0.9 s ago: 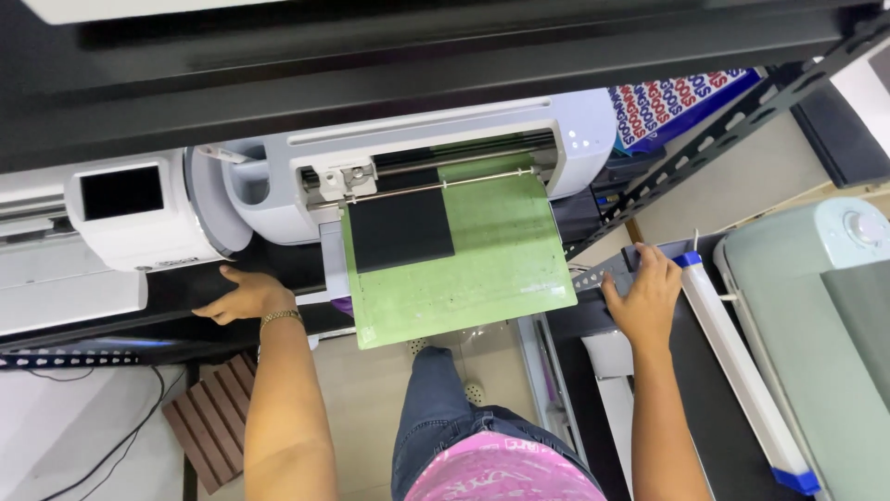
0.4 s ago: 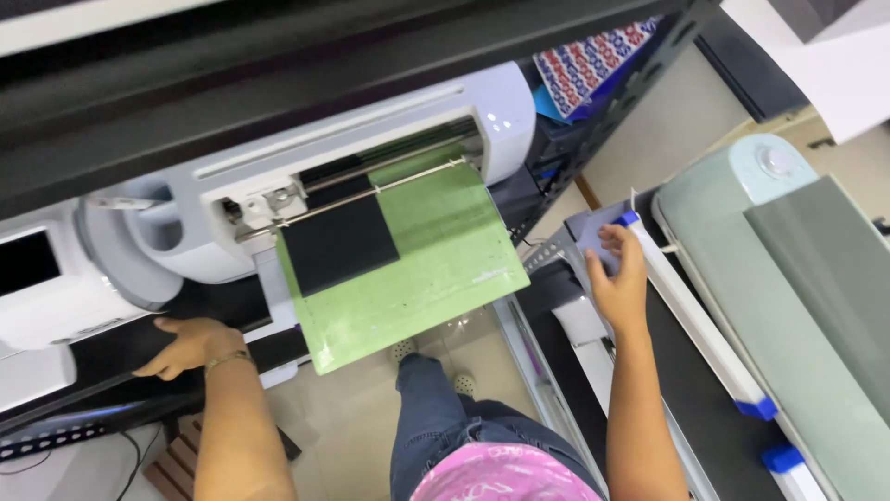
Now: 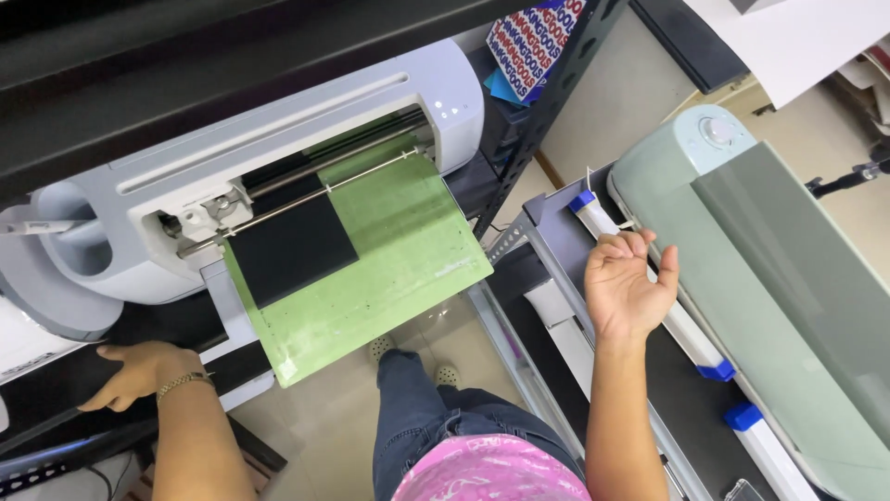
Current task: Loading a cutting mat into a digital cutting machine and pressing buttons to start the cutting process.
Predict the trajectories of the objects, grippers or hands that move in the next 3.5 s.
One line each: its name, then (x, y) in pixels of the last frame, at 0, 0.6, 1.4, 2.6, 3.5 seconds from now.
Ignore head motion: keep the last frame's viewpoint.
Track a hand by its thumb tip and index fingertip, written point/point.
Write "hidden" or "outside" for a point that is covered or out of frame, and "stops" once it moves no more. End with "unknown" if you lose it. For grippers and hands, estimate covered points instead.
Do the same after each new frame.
green cutting mat with black sheet: (349, 244) (349, 244) (349, 244) (349, 244) (360, 279)
left hand: (88, 356)/(76, 416) (92, 349)/(78, 411) (98, 347)/(82, 407) (280, 392)/(325, 374) (311, 329)/(314, 328)
right hand: (669, 248)/(652, 242) (571, 249)/(574, 257) (550, 254)/(558, 247) (433, 165)/(441, 113) (438, 167)/(444, 113)

